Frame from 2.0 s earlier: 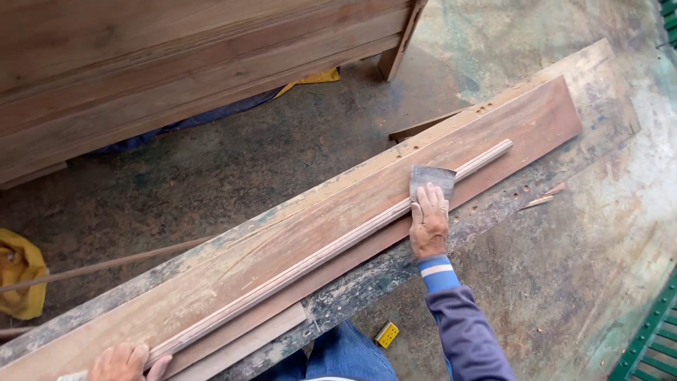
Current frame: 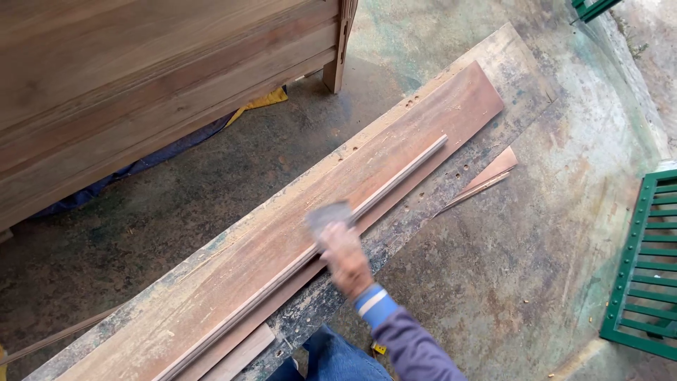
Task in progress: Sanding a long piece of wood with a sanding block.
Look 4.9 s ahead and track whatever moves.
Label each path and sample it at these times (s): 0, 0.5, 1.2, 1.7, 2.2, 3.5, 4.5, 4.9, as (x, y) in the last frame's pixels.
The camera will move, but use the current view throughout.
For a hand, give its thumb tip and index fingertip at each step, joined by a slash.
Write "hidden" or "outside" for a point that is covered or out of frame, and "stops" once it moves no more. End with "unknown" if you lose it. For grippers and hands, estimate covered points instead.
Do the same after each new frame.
long grooved wooden strip: hidden hidden (265, 278) (277, 263) (268, 276) (259, 278) (261, 274) (256, 288)
folded gray sandpaper: (329, 222) (325, 246) (332, 223) (374, 220) (430, 146) (387, 180) (391, 171) (418, 151)
right hand: (330, 246)/(326, 232) (322, 271)/(324, 253) (330, 239)/(336, 231) (373, 211)/(371, 213) (432, 151)/(426, 144) (376, 190)/(372, 180) (389, 177)/(383, 168) (415, 152)/(406, 148)

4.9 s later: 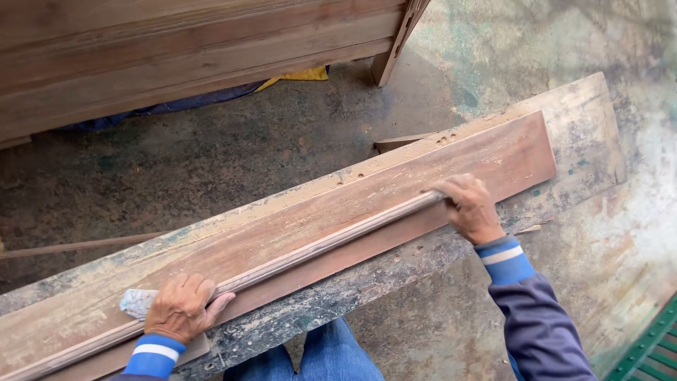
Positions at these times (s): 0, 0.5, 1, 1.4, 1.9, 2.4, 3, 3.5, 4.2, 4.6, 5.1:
long grooved wooden strip: (217, 291) (219, 292) (220, 292) (218, 295) (216, 295) (204, 303) (187, 311) (186, 311) (209, 299) (213, 300) (214, 295)
folded gray sandpaper: (441, 194) (409, 216) (359, 237) (356, 250) (377, 235) (346, 249) (308, 270) (331, 261) (377, 248) (392, 238) (359, 250)
rolled blue-white speckled abrasive cloth: (140, 303) (136, 302) (139, 303) (138, 305) (136, 306) (137, 309) (134, 312) (131, 312) (120, 313) (125, 313) (126, 310)
left hand: (232, 296)/(206, 295) (232, 299)/(207, 295) (233, 300)/(207, 296) (234, 300)/(206, 299) (233, 300)/(204, 301) (231, 303)/(205, 302) (228, 305)/(204, 302) (226, 307)/(200, 304) (220, 307)/(194, 304) stops
right hand: (438, 193)/(429, 186) (413, 220)/(402, 212) (366, 234)/(362, 231) (368, 246)/(360, 242) (382, 236)/(374, 230) (352, 253)/(345, 252) (310, 269)/(306, 270) (330, 261)/(328, 263) (378, 251)/(372, 250) (391, 239)/(384, 232) (371, 243)/(364, 237)

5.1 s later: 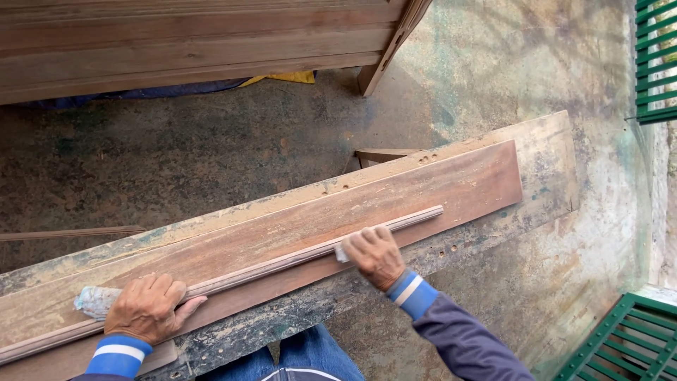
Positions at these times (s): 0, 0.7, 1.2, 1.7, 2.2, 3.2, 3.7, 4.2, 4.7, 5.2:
long grooved wooden strip: (196, 290) (201, 288) (197, 287) (195, 284) (193, 285) (159, 307) (128, 305) (134, 302) stops
folded gray sandpaper: (348, 251) (453, 221) (387, 231) (419, 205) (416, 210) (288, 255) (271, 253) (290, 251) (296, 240) (246, 260)
right hand: (360, 244)/(354, 239) (451, 223)/(445, 212) (387, 232)/(395, 217) (401, 208)/(413, 199) (403, 216)/(417, 199) (285, 274)/(293, 239) (261, 272)/(275, 237) (268, 270)/(283, 244) (266, 256)/(283, 230) (229, 276)/(252, 245)

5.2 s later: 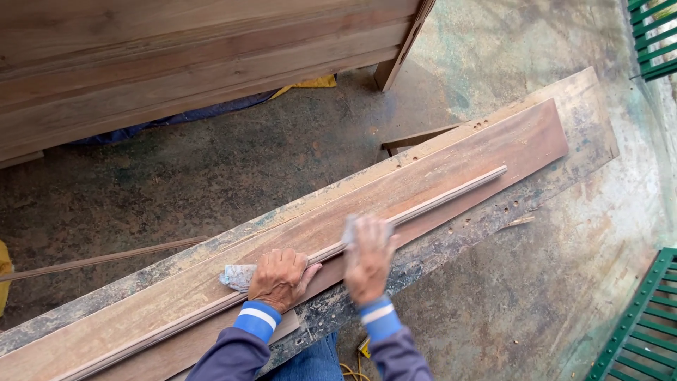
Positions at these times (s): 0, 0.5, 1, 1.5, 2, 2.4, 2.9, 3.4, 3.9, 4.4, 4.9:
folded gray sandpaper: (360, 232) (350, 247) (358, 249) (406, 224) (372, 253) (390, 247) (398, 240) (381, 249) (381, 245) (376, 249) (371, 251)
right hand: (349, 246)/(361, 220) (339, 264)/(353, 235) (349, 267)/(359, 240) (412, 236)/(402, 216) (381, 254)/(365, 241) (392, 247)/(379, 237) (405, 242)/(390, 229) (387, 249)/(372, 239) (385, 245)/(370, 237) (379, 247)/(364, 241) (374, 251)/(360, 243)

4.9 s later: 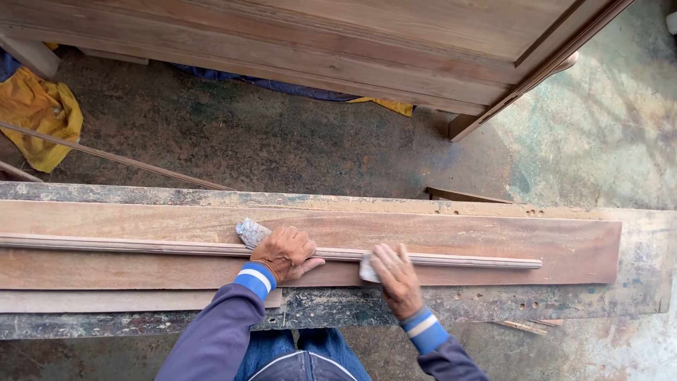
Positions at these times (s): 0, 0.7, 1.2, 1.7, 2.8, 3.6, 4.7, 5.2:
long grooved wooden strip: (275, 251) (275, 251) (272, 251) (271, 251) (265, 252) (256, 241) (270, 240) (268, 238)
folded gray sandpaper: (373, 267) (368, 267) (384, 269) (408, 254) (354, 260) (368, 263) (369, 262) (376, 257)
rolled blue-white speckled abrasive cloth: (253, 233) (251, 233) (251, 233) (251, 232) (246, 234) (233, 222) (239, 222) (240, 220)
left hand: (323, 264)/(304, 251) (322, 262)/(304, 250) (322, 262)/(304, 249) (320, 262)/(303, 249) (317, 264)/(298, 250) (304, 251)/(286, 239) (311, 249)/(292, 241) (311, 248)/(292, 239)
right hand: (376, 267)/(367, 254) (378, 267)/(368, 253) (393, 270)/(380, 255) (403, 260)/(404, 242) (352, 264)/(368, 239) (370, 252)/(374, 251) (373, 254)/(368, 256) (380, 249)/(377, 252)

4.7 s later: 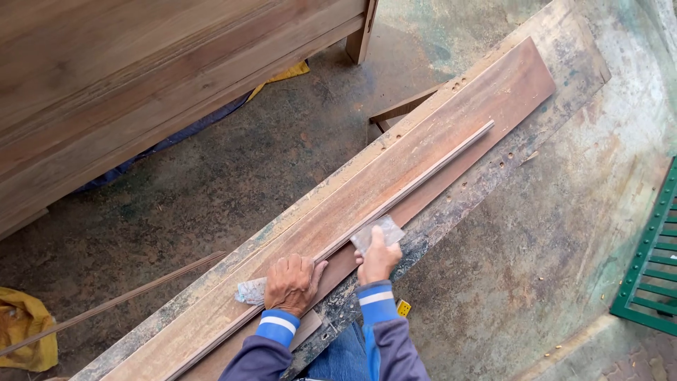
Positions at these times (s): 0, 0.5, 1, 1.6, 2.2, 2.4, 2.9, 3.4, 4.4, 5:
long grooved wooden strip: (288, 283) (285, 283) (285, 284) (283, 284) (284, 282) (284, 283) (286, 284) (286, 281) (263, 304) (204, 354)
folded gray sandpaper: (377, 235) (378, 227) (370, 233) (385, 218) (360, 240) (380, 223) (389, 231) (359, 239) (410, 246) (348, 240)
rolled blue-white speckled abrasive cloth: (253, 290) (252, 288) (252, 291) (251, 290) (252, 289) (251, 290) (250, 291) (250, 288) (199, 345) outside
left hand: (325, 263)/(305, 269) (324, 262)/(304, 268) (324, 263)/(304, 269) (324, 263)/(304, 269) (323, 263)/(304, 269) (323, 263)/(303, 269) (322, 263)/(304, 267) (322, 262)/(303, 269) (282, 308)/(258, 297) (195, 373)/(182, 365)
right hand: (374, 226)/(372, 231) (376, 219)/(376, 223) (374, 222)/(373, 227) (380, 215)/(379, 220) (362, 229)/(362, 234) (375, 222)/(374, 226) (389, 220)/(389, 224) (363, 226)/(362, 230) (407, 238)/(407, 239) (354, 259)/(352, 232)

